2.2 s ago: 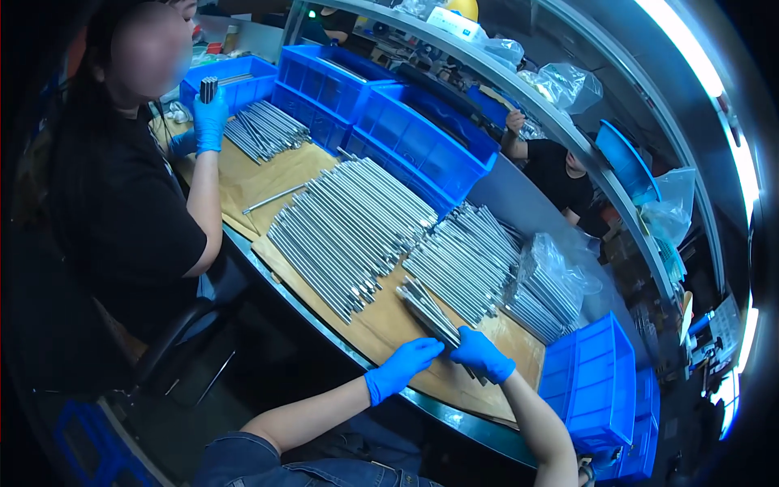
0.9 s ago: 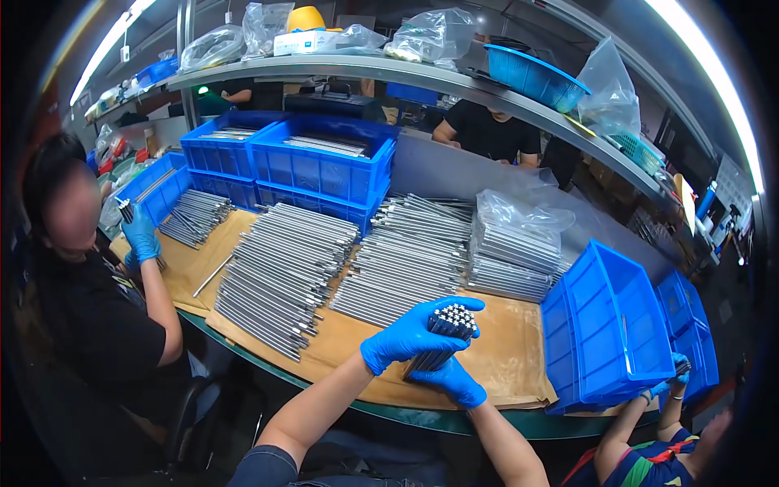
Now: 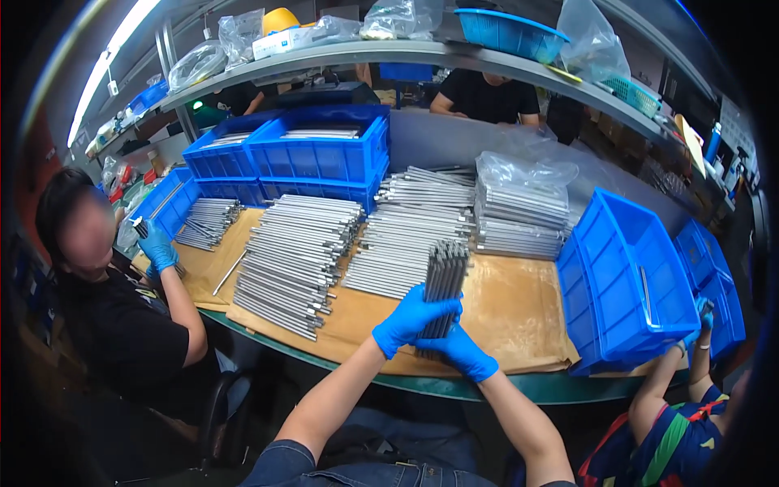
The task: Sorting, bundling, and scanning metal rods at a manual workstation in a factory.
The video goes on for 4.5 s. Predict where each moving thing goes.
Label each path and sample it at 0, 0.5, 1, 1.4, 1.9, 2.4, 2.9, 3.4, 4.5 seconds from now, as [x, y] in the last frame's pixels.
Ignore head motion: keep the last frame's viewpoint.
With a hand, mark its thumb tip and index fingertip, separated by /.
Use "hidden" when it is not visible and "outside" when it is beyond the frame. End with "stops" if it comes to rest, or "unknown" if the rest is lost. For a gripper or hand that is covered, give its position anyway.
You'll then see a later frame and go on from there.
bundle of metal rods: [441, 298] [448, 395] [435, 399] stops
left hand: [457, 304]/[459, 296] [455, 388]/[463, 393] [442, 406]/[451, 408] [435, 405]/[445, 413] [427, 401]/[433, 404] stops
right hand: [416, 344]/[414, 330] [446, 429]/[430, 420] [427, 434]/[415, 422] [431, 436]/[417, 423] [428, 437]/[416, 420] [427, 438]/[414, 420] [430, 437]/[417, 419] stops

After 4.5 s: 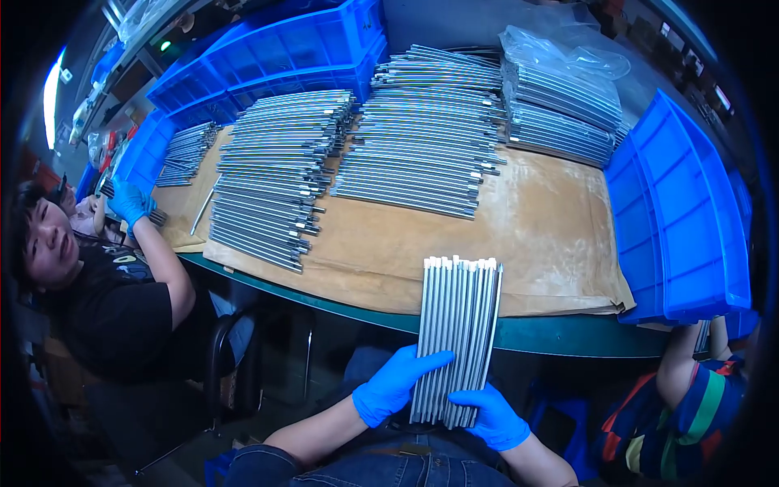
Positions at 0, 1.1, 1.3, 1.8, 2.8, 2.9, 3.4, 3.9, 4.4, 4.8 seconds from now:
right hand: [452, 399]/[442, 369] [461, 400]/[450, 377] [459, 398]/[451, 379] [462, 399]/[456, 381] [475, 399]/[475, 376] [476, 400]/[474, 378] [483, 397]/[474, 381] [478, 393]/[471, 378] [484, 399]/[472, 386] [479, 400]/[471, 382]

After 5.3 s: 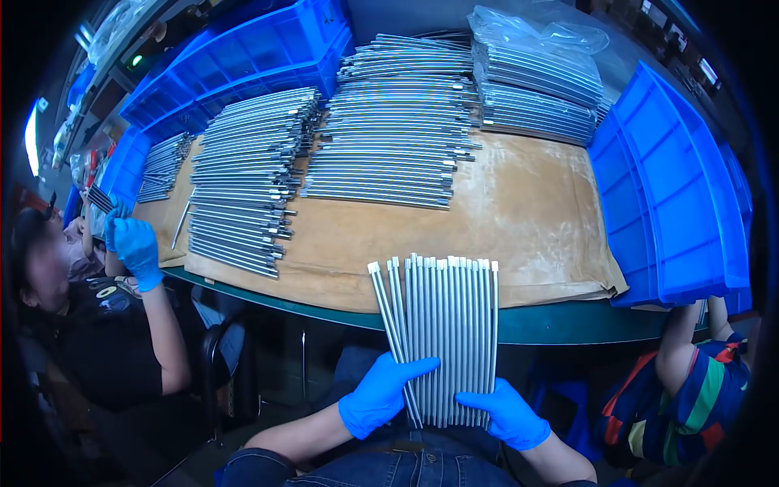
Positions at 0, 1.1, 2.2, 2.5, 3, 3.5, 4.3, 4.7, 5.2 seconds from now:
left hand: [432, 362]/[439, 348] [421, 366]/[431, 348] [415, 363]/[428, 346] [414, 356]/[426, 345] [412, 361]/[422, 345] [435, 353]/[448, 340] [421, 337]/[443, 334] [417, 322]/[442, 322] [422, 343]/[442, 337]
right hand: [460, 400]/[452, 376] [453, 401]/[450, 378] [455, 397]/[439, 378] [451, 400]/[442, 374] [450, 401]/[439, 380] [469, 384]/[452, 366] [477, 376]/[451, 364] stops

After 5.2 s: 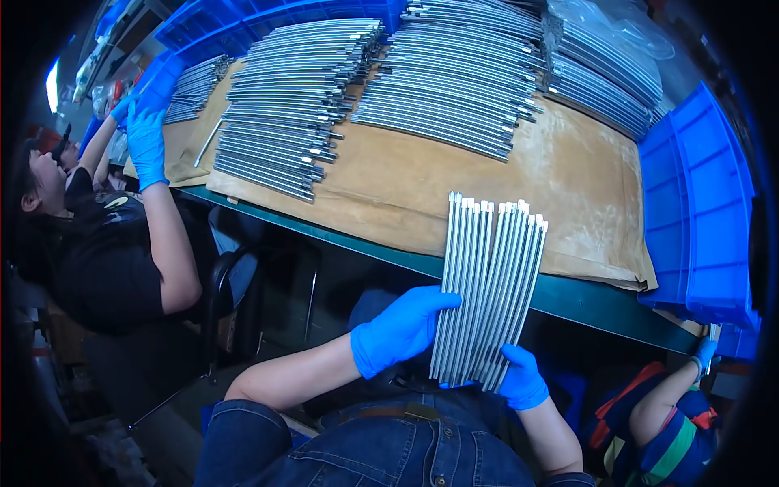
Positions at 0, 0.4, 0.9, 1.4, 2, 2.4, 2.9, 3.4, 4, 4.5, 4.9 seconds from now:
bundle of metal rods: [483, 293] [483, 292] [492, 293] [498, 294] [501, 293] [501, 295] [501, 297] [493, 297] [484, 295] stops
pair of metal rods: hidden [443, 287] [434, 283] [329, 228] [212, 166] [171, 205] [165, 209] [383, 281] [447, 287] hidden hidden
single metal rod: hidden hidden [452, 286] [353, 220] [226, 162] [186, 192] [175, 188] hidden hidden hidden hidden
left hand: [458, 296]/[477, 293] [460, 282]/[478, 284] [452, 299]/[462, 296] [352, 243]/[363, 239] [224, 174]/[228, 169] [194, 196]/[194, 190] [179, 193]/[178, 185] [398, 288]/[413, 280] [452, 288]/[472, 288] [464, 290]/[477, 290] [465, 303]/[478, 296]

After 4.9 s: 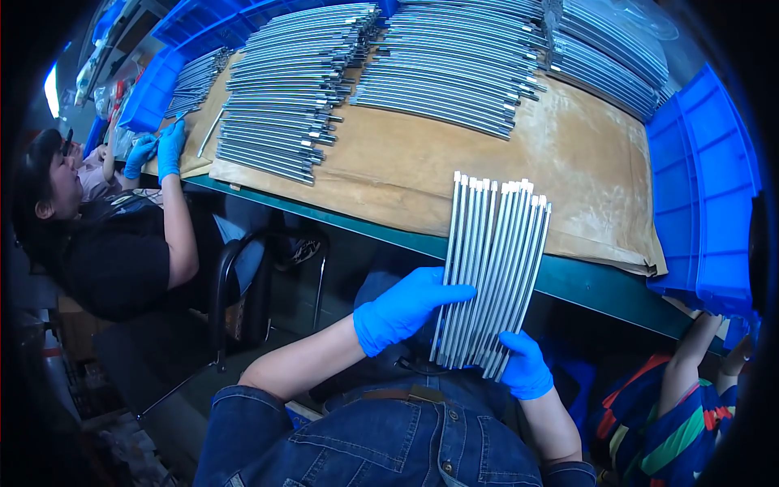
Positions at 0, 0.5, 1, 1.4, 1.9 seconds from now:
left hand: [468, 284]/[481, 277] [480, 289]/[488, 279] [468, 279]/[482, 272] [485, 289]/[493, 278] [469, 284]/[481, 276]
right hand: [500, 338]/[476, 312] [499, 337]/[476, 310] [495, 338]/[474, 307] [480, 339]/[471, 306] [496, 348]/[483, 315]

